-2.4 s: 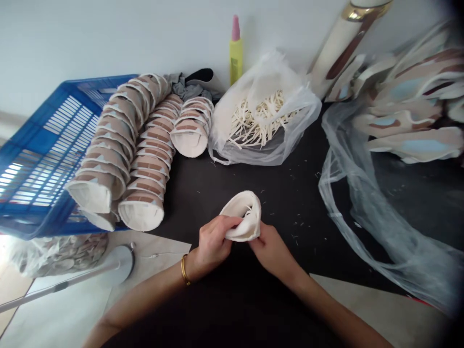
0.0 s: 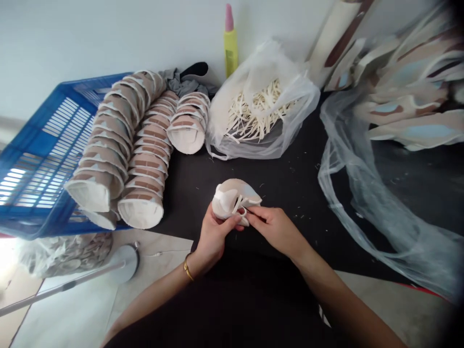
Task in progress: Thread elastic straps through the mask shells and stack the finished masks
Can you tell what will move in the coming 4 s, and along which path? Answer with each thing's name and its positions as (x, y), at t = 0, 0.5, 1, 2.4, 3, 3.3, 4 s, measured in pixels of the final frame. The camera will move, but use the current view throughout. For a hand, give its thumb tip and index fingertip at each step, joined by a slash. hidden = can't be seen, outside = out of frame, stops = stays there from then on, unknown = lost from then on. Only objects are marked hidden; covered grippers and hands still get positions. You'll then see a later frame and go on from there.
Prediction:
small red-handled hook tool: (255, 215) (255, 214) (264, 205) hidden hidden hidden hidden
left hand: (243, 215)/(231, 201) (242, 216)/(232, 203) (236, 211)/(229, 201) (228, 201)/(226, 189) (223, 196)/(224, 198) (225, 194)/(228, 198) (236, 205)/(229, 205)
right hand: (245, 213)/(239, 219) (246, 214)/(242, 217) (258, 205)/(251, 203) (243, 216)/(232, 212) (239, 213)/(230, 211) (246, 203)/(237, 200) (243, 198)/(234, 191)

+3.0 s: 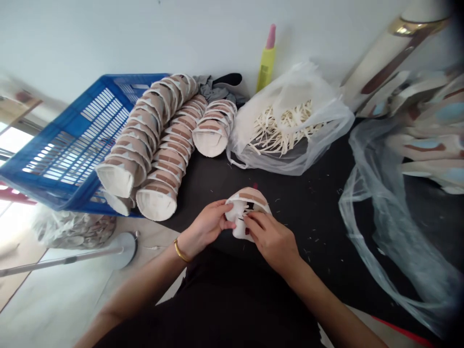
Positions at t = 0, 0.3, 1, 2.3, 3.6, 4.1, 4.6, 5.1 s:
beige and white fabric shell: (247, 210) (247, 214) (246, 213) (252, 212) (259, 212) (258, 213) (255, 214) (251, 213)
left hand: (238, 204)/(238, 205) (241, 202)/(242, 206) (250, 214)/(242, 213) (248, 208)/(242, 207) (264, 219)/(254, 201) (260, 212)/(256, 203) (261, 214)/(256, 204) (258, 210)/(255, 206)
right hand: (251, 223)/(242, 219) (260, 214)/(251, 210) (257, 209)/(249, 200) (267, 216)/(267, 203) (273, 225)/(268, 219) (273, 220)/(268, 210) (272, 216)/(262, 208) (269, 215)/(259, 207)

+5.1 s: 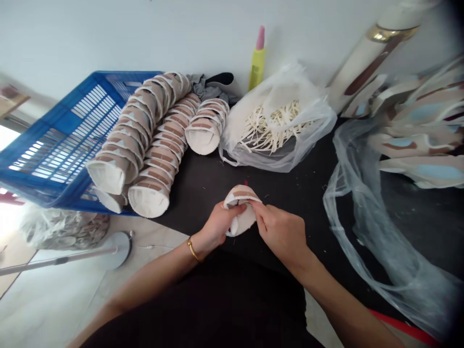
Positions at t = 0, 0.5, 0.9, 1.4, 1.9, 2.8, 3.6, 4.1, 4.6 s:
beige and white fabric shell: (241, 208) (242, 205) (250, 211) (249, 216) (225, 221) (197, 146) stops
beige and white fabric shell: hidden hidden hidden hidden hidden hidden outside outside (434, 196)
curled beige shell with blue and brown patches: hidden hidden hidden hidden hidden hidden (436, 165) (436, 165) (356, 154)
left hand: (248, 205)/(246, 202) (238, 196)/(241, 192) (246, 199)/(251, 190) (242, 215)/(235, 211) (215, 211)/(213, 210) (207, 198)/(212, 187) (205, 171)/(204, 162) unknown
right hand: (259, 210)/(250, 202) (284, 225)/(272, 213) (259, 226)/(251, 207) (262, 219)/(257, 213) (245, 230)/(241, 231) (214, 149)/(202, 147) (385, 172)/(360, 170) outside outside

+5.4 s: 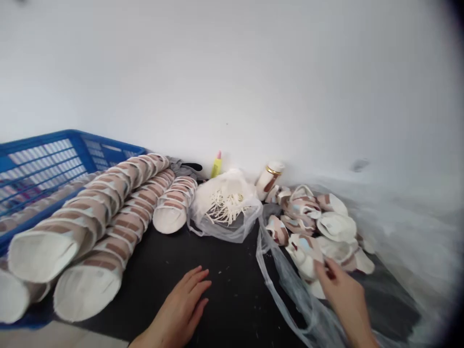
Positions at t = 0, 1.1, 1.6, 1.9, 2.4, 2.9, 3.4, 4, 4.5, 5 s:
beige and white fabric shell: (306, 257) (210, 286) (202, 291) (195, 290) (202, 283) (202, 285) (199, 280) (201, 283) (208, 277) (206, 282)
white elastic strap: hidden hidden hidden (210, 218) (206, 295) (204, 292) (206, 285) (228, 293) hidden hidden
small red-handled hook tool: hidden hidden hidden hidden (224, 294) (218, 296) (214, 288) (209, 295) hidden hidden
left hand: (202, 296)/(213, 284) (213, 275)/(206, 281) (202, 282)/(199, 291) (197, 281)/(193, 292) (203, 291)/(199, 295) (204, 291)/(199, 296) (199, 284)/(197, 286) (199, 286)/(197, 292) (203, 293)/(205, 295) (201, 298)/(209, 293)
right hand: (314, 262)/(314, 265) (219, 274)/(217, 251) (220, 223)/(212, 220) (218, 225)/(215, 227) (213, 294)/(211, 300) (209, 293)/(209, 297) (219, 295)/(209, 294) (211, 296)/(205, 305) (208, 290)/(209, 310) (205, 295)/(208, 316)

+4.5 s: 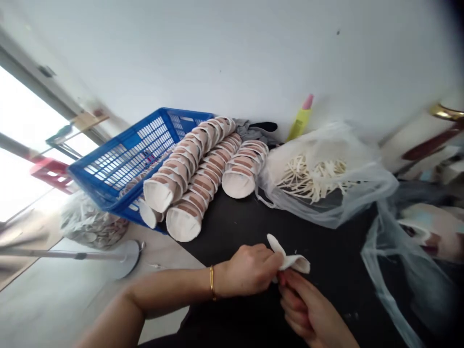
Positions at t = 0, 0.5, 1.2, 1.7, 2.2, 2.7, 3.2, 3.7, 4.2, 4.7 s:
beige and white fabric shell: (288, 259) (284, 260) (280, 253) (287, 277) (280, 273) (267, 238) (271, 249) (272, 253) (281, 264) (278, 267)
white elastic strap: hidden hidden (314, 293) (322, 306) (308, 285) (295, 268) (281, 234) (284, 236) (276, 250) (276, 254)
small red-handled hook tool: hidden hidden hidden hidden (293, 269) hidden hidden hidden (296, 283) (295, 281)
left hand: (274, 266)/(277, 269) (273, 272)/(282, 270) (268, 262)/(281, 262) (275, 283)/(287, 285) (277, 287)/(287, 288) (259, 243)/(262, 243) (271, 247)/(268, 244) (268, 255)/(264, 254) (280, 261)/(276, 256) (285, 267)/(281, 256)
right hand: (281, 266)/(281, 285) (277, 271)/(280, 291) (293, 303)/(289, 324) (293, 258)/(286, 257) (285, 263)/(292, 275) (307, 296)/(290, 289) (296, 267)/(287, 247) (272, 263)/(270, 251) (291, 279)/(282, 269) (285, 271)/(281, 277)

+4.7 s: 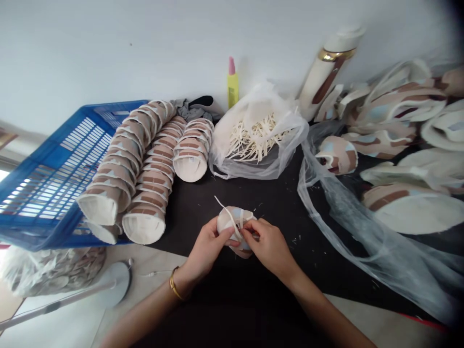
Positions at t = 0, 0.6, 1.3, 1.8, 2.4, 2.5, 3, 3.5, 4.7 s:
beige and white fabric shell: (236, 228) (236, 228) (234, 220) (237, 219) (235, 219) (235, 218) (236, 218) (230, 216) (242, 229)
white elastic strap: (231, 217) (230, 218) (237, 217) (244, 243) (240, 242) (240, 242) (239, 240) (236, 222) (244, 229)
small red-handled hook tool: (252, 233) (250, 234) (255, 230) (253, 239) (243, 231) (242, 230) (248, 225) (255, 220) (272, 204)
left hand: (238, 226)/(238, 217) (235, 224)/(237, 218) (235, 220)/(236, 220) (239, 224)/(235, 220) (236, 223)/(233, 220) (235, 224)/(233, 221) (234, 235)/(242, 231) (231, 235)/(242, 232) (240, 223)/(241, 218)
right hand: (243, 229)/(242, 234) (244, 230)/(243, 234) (240, 225)/(235, 229) (247, 238)/(245, 246) (248, 235)/(240, 236) (248, 235)/(239, 235) (238, 228)/(243, 245) (249, 218)/(238, 214) (258, 202)/(254, 205)

